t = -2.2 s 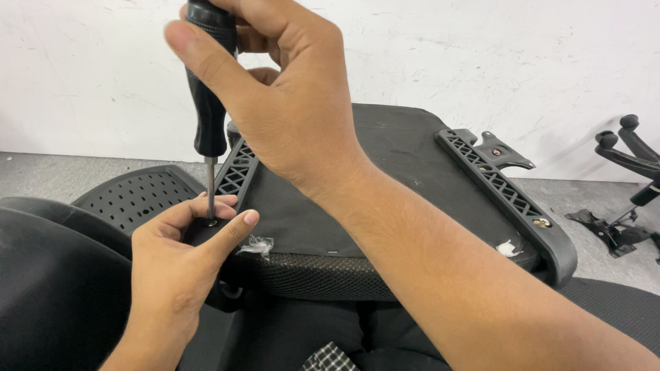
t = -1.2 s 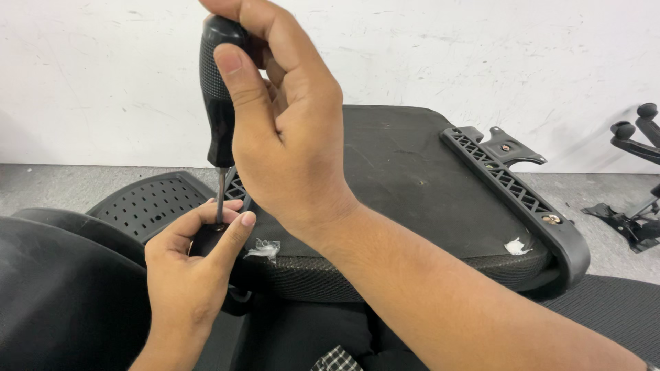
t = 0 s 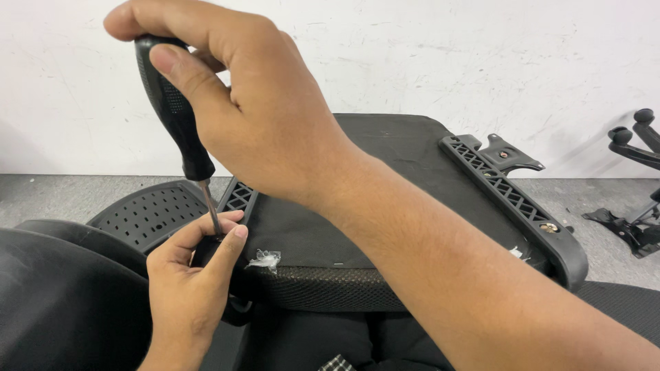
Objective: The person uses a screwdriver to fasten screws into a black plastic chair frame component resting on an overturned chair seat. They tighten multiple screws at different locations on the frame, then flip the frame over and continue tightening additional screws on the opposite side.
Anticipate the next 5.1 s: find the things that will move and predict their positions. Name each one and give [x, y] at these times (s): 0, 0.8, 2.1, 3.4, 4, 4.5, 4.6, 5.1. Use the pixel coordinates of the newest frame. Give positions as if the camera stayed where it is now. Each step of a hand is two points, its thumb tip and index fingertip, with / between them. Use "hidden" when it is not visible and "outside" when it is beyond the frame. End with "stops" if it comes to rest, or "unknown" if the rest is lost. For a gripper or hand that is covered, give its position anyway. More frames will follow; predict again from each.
black-handled screwdriver: [188, 137] [205, 136] [203, 133] [216, 147] [222, 141] [186, 145] stops
left hand: [240, 231]/[238, 234] [244, 231]/[242, 235] [228, 223]/[236, 220] [225, 229]/[233, 220] [227, 225]/[230, 217] [223, 226]/[232, 221] [223, 226]/[232, 221] [227, 223]/[235, 216]
right hand: [165, 53]/[113, 18] [119, 74]/[142, 58] [165, 89]/[171, 44] [197, 123]/[185, 120] [235, 108]/[223, 113] [126, 85]/[121, 41] [153, 109]/[150, 39] [168, 97]/[138, 33]

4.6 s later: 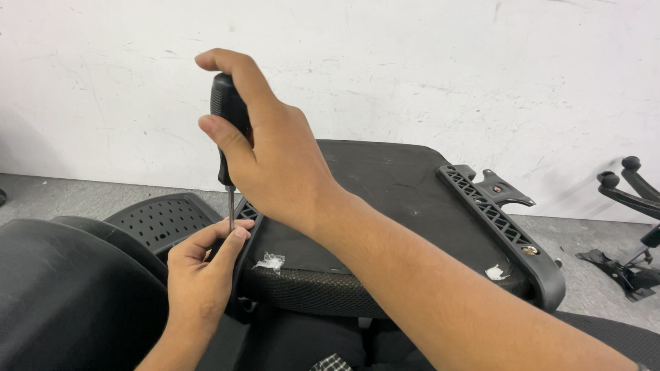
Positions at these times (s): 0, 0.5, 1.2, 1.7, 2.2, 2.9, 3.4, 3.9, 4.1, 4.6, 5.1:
black-handled screwdriver: [226, 157] [232, 156] [241, 151] [246, 147] [272, 143] [247, 136] [237, 134] [243, 139] [229, 135] [232, 139] [249, 144]
left hand: [241, 233]/[249, 229] [244, 231]/[252, 225] [243, 233]/[247, 227] [247, 239]/[245, 223] [245, 243]/[245, 226] [245, 244]/[247, 226] [246, 246]/[245, 229] [246, 246]/[247, 229] [252, 238]/[246, 227] [257, 238]/[250, 231] [255, 242]/[248, 231]
right hand: [205, 125]/[210, 68] [222, 117]/[206, 65] [224, 112]/[226, 67] [246, 105]/[236, 64] [280, 88]/[277, 65] [238, 78]/[249, 64] [221, 80]/[231, 54] [215, 90]/[242, 70] [208, 75]/[220, 54] [209, 68]/[214, 51] [250, 73]/[251, 76]

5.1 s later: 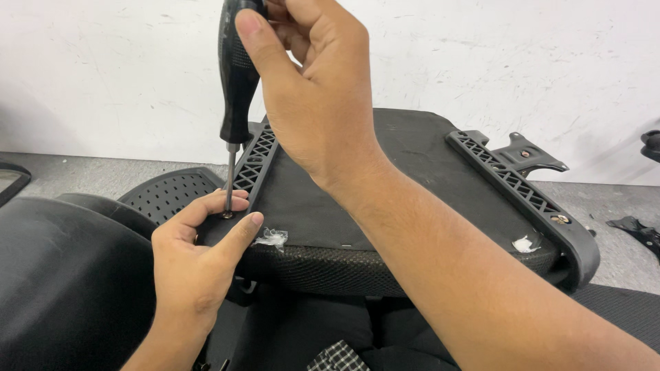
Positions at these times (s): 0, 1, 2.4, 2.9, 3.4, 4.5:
black-handled screwdriver: [237, 105] [249, 110] [249, 113] [263, 117] [271, 121] [258, 128]
left hand: [257, 218]/[249, 207] [257, 217]/[250, 204] [252, 208]/[247, 202] [248, 211]/[244, 201] [245, 212]/[242, 199] [252, 240]/[240, 207]
right hand: [229, 13]/[233, 19] [255, 30]/outside [242, 64]/[253, 9] [261, 74]/[271, 24] [273, 77]/[283, 30] [239, 61]/[249, 36]

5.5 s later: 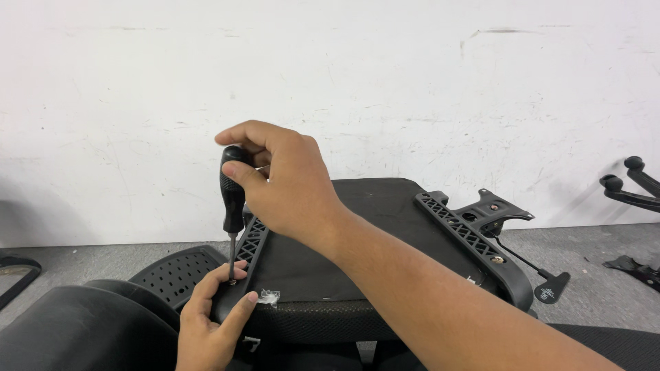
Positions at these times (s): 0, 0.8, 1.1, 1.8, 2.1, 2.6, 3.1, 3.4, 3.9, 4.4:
black-handled screwdriver: [234, 209] [227, 208] [233, 208] [235, 210] [231, 215] [228, 219] [246, 210] [294, 200] [354, 221] [334, 235]
left hand: [254, 294]/[243, 275] [240, 280]/[242, 270] [238, 282]/[243, 270] [238, 285]/[243, 273] [238, 283]/[242, 273] [233, 282]/[242, 275] [242, 287]/[240, 268] [251, 299]/[224, 274] [239, 306]/[216, 271] [251, 307]/[217, 288]
right hand: [224, 166]/[218, 143] [221, 163]/[212, 141] [227, 167]/[227, 136] [234, 159]/[227, 135] [217, 173]/[221, 154] [230, 180]/[222, 157] [240, 166]/[242, 139] [303, 159]/[305, 136] [386, 195]/[391, 187] [367, 218]/[371, 209]

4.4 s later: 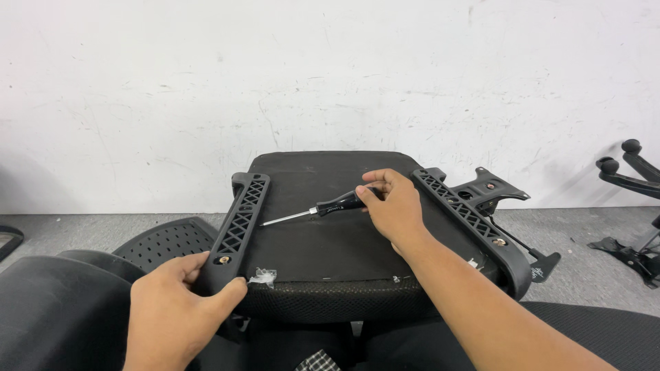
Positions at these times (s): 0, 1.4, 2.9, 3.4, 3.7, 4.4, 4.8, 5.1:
left hand: [240, 277]/[205, 258] [231, 262]/[209, 281] [240, 245]/[215, 270] [249, 264]/[224, 268] [235, 260]/[223, 269] [234, 261]/[215, 268] [239, 256]/[216, 273] [238, 250]/[219, 274]

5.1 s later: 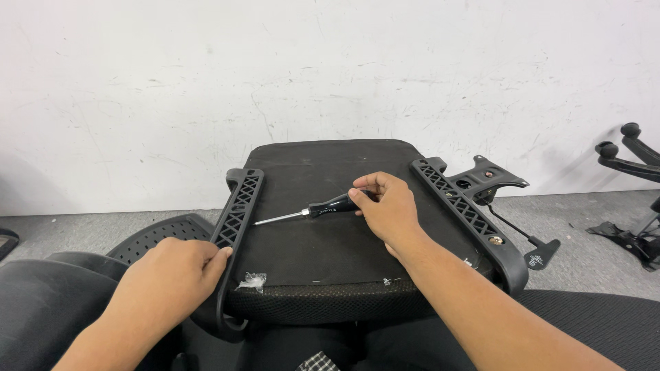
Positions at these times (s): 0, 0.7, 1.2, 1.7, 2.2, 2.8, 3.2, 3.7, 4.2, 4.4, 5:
black-handled screwdriver: [319, 209] [319, 209] [319, 209] [318, 209] [318, 210] [317, 210] [319, 208] [323, 189] [313, 211] stops
brass-colored screw: hidden hidden hidden hidden hidden hidden [205, 244] [170, 229] [161, 301] [171, 334] hidden
left hand: [227, 251]/[209, 275] [222, 265]/[207, 277] [223, 252]/[205, 270] [227, 246]/[204, 275] [219, 257]/[201, 265] [222, 240]/[198, 270] [195, 233]/[204, 240] [154, 232]/[166, 235] [161, 306]/[169, 296] [157, 346]/[172, 329] [171, 346]/[161, 344]
right hand: [352, 193]/[353, 187] [352, 193]/[354, 188] [352, 194]/[354, 189] [352, 195]/[354, 189] [352, 195]/[353, 190] [351, 195]/[353, 189] [345, 200]/[348, 192] [359, 179]/[358, 172] [347, 198]/[347, 188] [350, 194]/[350, 184] [353, 193]/[352, 184]

